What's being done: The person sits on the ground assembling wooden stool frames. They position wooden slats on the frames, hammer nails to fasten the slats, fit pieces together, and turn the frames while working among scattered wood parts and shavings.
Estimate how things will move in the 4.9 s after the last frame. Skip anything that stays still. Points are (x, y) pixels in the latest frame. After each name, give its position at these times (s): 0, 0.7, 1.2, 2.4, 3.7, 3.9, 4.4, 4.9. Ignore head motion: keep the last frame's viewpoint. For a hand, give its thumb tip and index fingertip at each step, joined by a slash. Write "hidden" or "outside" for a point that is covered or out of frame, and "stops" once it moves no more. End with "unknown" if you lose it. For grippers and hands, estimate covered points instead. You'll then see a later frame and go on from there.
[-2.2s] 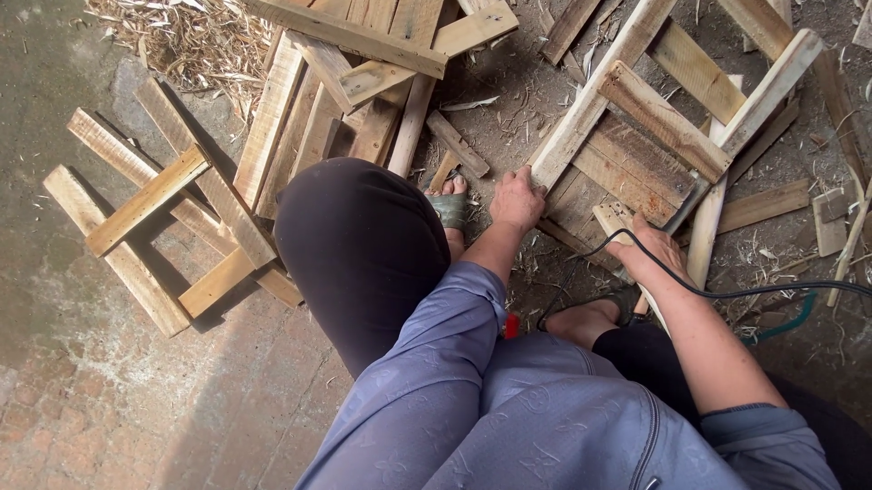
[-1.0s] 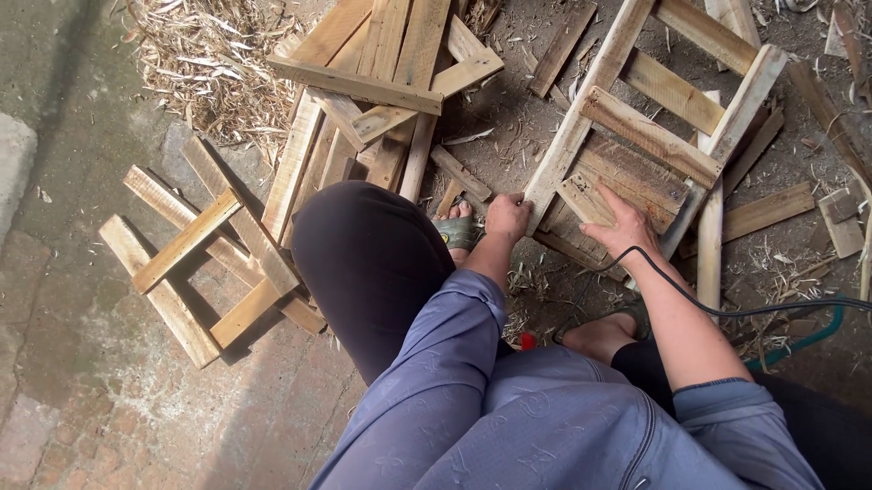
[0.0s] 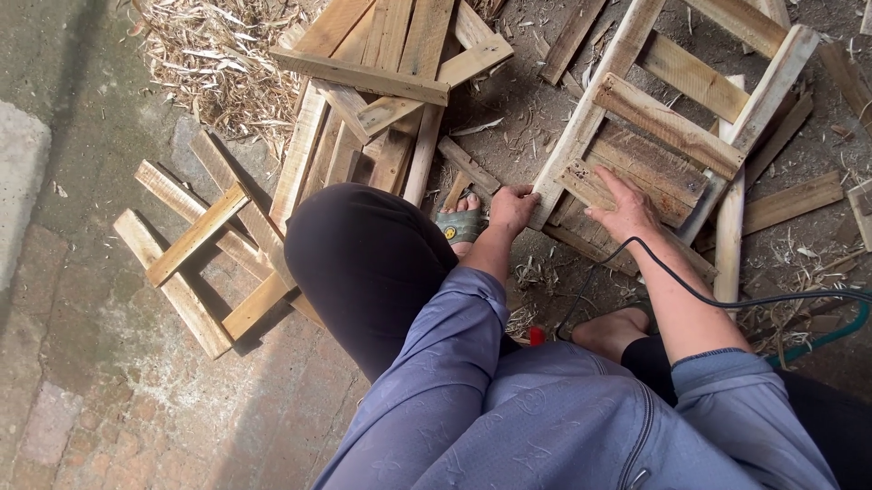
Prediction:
short wooden slat with nail holes: (632, 220) (645, 221) (658, 224) (671, 240) (668, 235) (661, 239) (636, 220) (628, 202)
left hand: (535, 199)/(535, 194) (555, 182)/(555, 164) (585, 193)/(586, 177) (556, 219)/(566, 192) (609, 226)/(637, 202) (607, 226)/(633, 198) (608, 216)/(613, 200) (610, 208)/(617, 194)
right hand: (591, 216)/(596, 170) (589, 212)/(592, 170) (603, 216)/(607, 176) (618, 220)/(619, 182) (607, 221)/(612, 184) (610, 227)/(621, 182) (614, 177)/(602, 159) (578, 166)/(569, 156)

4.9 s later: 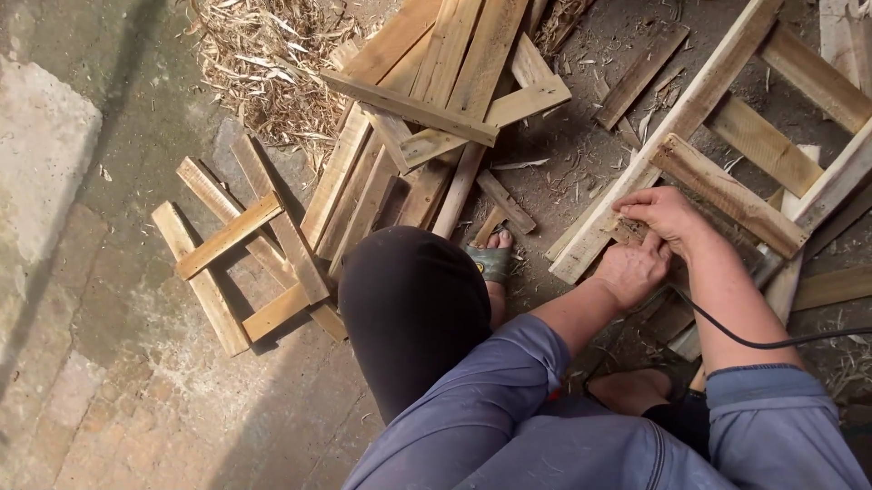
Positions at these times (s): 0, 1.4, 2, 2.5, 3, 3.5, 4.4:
short wooden slat with nail holes: (673, 261) (696, 271) (689, 273) (695, 289) (705, 311) (706, 311) (714, 287)
left hand: (653, 262)/(663, 248) (651, 256)/(662, 239) (656, 255)/(662, 237) (604, 279)/(581, 259) (588, 290)/(573, 245) (584, 286)/(573, 243) (681, 267)/(685, 248)
right hand: (622, 219)/(614, 207) (693, 295)/(694, 253) (682, 293)/(688, 255) (679, 306)/(686, 259) (680, 312)/(684, 268) (686, 312)/(686, 273) (689, 293)/(691, 251)

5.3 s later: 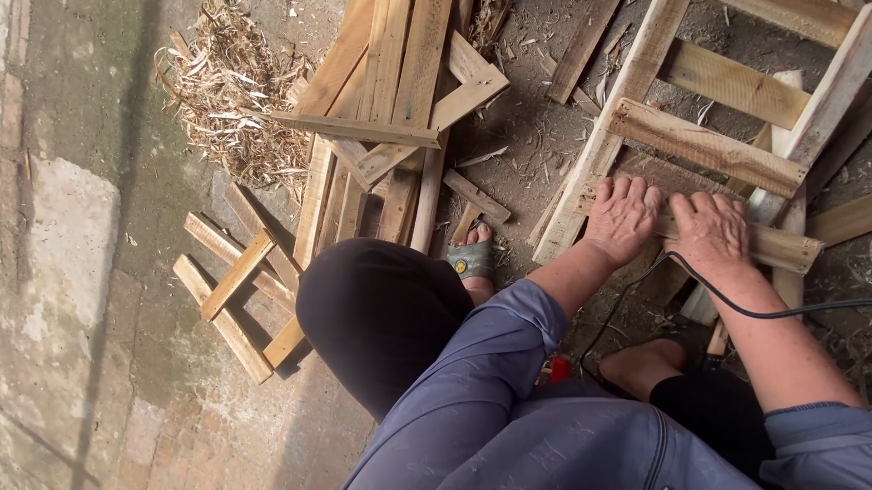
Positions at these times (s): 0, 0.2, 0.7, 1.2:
left hand: (649, 212)/(647, 200) (654, 207)/(647, 199) (679, 232)/(679, 189) (662, 212)/(668, 183)
right hand: (671, 245)/(682, 208) (676, 241)/(685, 206) (688, 212)/(695, 206) (681, 234)/(688, 206)

